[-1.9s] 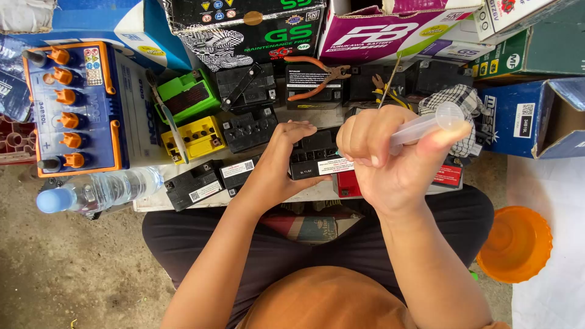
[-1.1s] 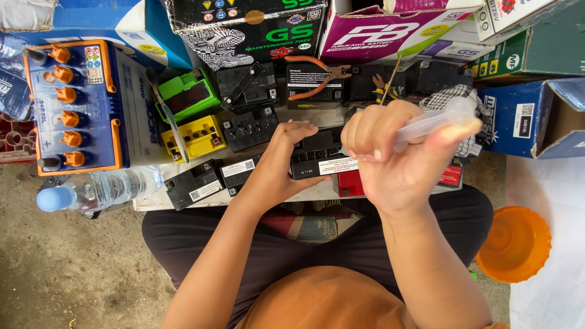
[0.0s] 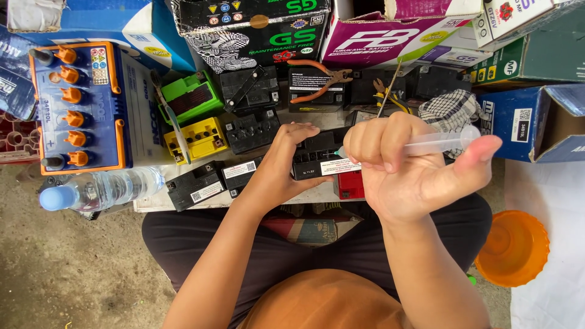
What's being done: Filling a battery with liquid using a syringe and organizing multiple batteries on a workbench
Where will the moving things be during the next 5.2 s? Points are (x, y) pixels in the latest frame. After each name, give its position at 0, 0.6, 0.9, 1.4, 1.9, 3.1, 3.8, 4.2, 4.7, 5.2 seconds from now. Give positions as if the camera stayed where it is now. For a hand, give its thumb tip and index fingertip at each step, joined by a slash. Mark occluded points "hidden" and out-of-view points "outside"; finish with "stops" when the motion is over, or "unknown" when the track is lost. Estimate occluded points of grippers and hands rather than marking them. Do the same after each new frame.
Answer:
right hand: (490, 150)/(397, 169) (483, 146)/(398, 169) (472, 143)/(397, 169) (467, 139)/(395, 166) (464, 138)/(396, 167) (456, 133)/(394, 166) (447, 133)/(394, 165) (442, 132)/(394, 164) (437, 129)/(393, 161) (435, 127)/(395, 156)

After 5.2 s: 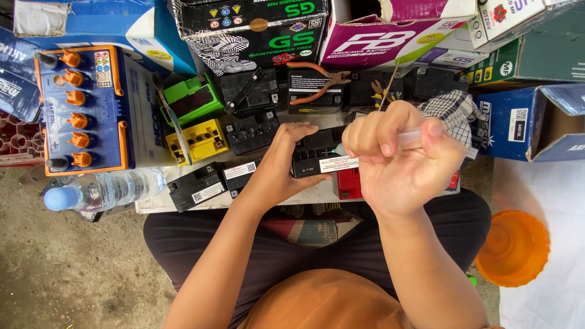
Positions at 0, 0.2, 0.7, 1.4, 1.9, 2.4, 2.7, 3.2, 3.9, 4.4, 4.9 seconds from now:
clear plastic syringe with green needle hub: (400, 141) (400, 141) (401, 142) (400, 144) (407, 152) (411, 181) (307, 219) (236, 173) (204, 150) stops
left hand: (329, 178)/(315, 131) (329, 178)/(315, 131) (330, 178)/(314, 130) (328, 178)/(314, 130) (329, 178)/(313, 127) (304, 201)/(281, 179) (292, 215)/(306, 192) (244, 182)/(244, 168) (209, 149)/(203, 136) (210, 149)/(200, 132) (229, 147)/(225, 138)
right hand: (429, 125)/(390, 153) (426, 125)/(389, 153) (420, 126)/(388, 138) (413, 128)/(390, 127) (421, 133)/(398, 128) (438, 184)/(447, 177) (309, 235)/(324, 235) (276, 237)/(278, 227) (344, 210)/(347, 202) (344, 205)/(349, 196) (369, 155)/(370, 152)

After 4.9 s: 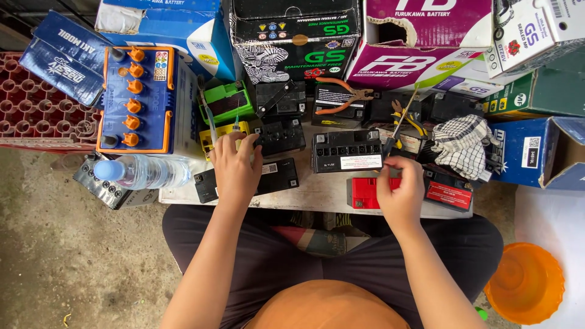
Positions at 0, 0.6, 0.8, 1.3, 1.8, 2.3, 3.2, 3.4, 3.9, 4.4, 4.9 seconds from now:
left hand: (257, 147)/(255, 137) (260, 139)/(260, 136) (262, 136)/(264, 133) (320, 155)/(321, 149) (320, 156)/(322, 149) (319, 155)/(320, 148) (323, 155)/(316, 130) (321, 151)/(312, 127) (322, 154)/(312, 122) (320, 152)/(314, 122) (315, 151)/(310, 121)
right hand: (387, 167)/(389, 163) (376, 169)/(377, 168) (379, 170)/(380, 167) (381, 171)/(381, 168) stops

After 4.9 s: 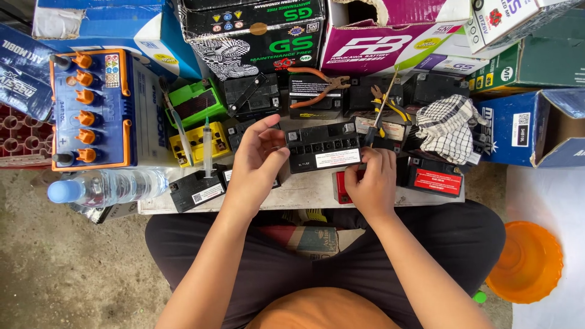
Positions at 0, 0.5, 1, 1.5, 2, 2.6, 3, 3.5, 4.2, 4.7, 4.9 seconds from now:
left hand: (286, 151)/(279, 119) (292, 151)/(280, 118) (240, 146)/(234, 123) (239, 138)/(242, 118) (245, 141)/(240, 116) (304, 157)/(301, 123) (305, 157)/(299, 119) (296, 158)/(299, 123) (295, 153)/(295, 149) (296, 146)/(294, 147) (299, 147)/(296, 148)
right hand: (360, 164)/(363, 164) (359, 163)/(362, 152) stops

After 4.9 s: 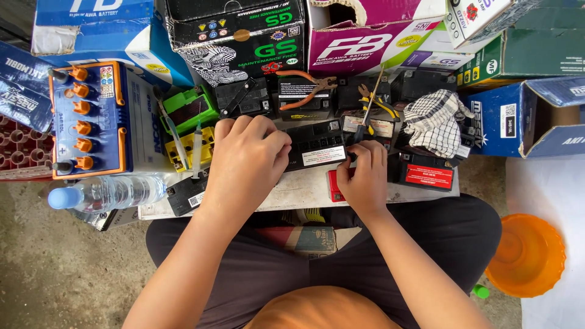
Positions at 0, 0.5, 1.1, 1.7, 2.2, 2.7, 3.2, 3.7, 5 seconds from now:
left hand: (284, 146)/(281, 147) (280, 160)/(286, 153) (285, 155)/(281, 152) (284, 155)/(279, 155) (280, 154)/(277, 153) (281, 153)/(277, 154) (288, 146)/(285, 143) stops

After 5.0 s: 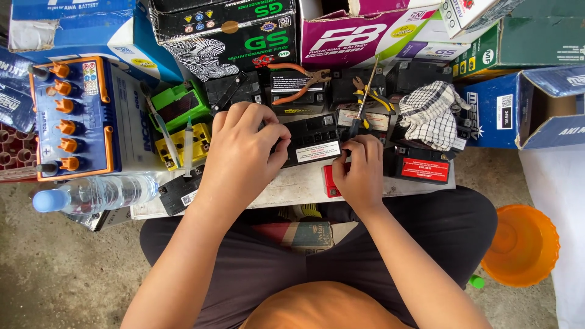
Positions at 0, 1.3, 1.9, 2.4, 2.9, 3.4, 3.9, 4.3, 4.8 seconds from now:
left hand: (280, 141)/(280, 139) (278, 152)/(283, 149) (271, 153)/(283, 149) (234, 147)/(243, 129) (228, 144)/(232, 128) (230, 137)/(233, 122) (284, 144)/(286, 116) (292, 147)/(298, 117) (288, 148)/(295, 120)

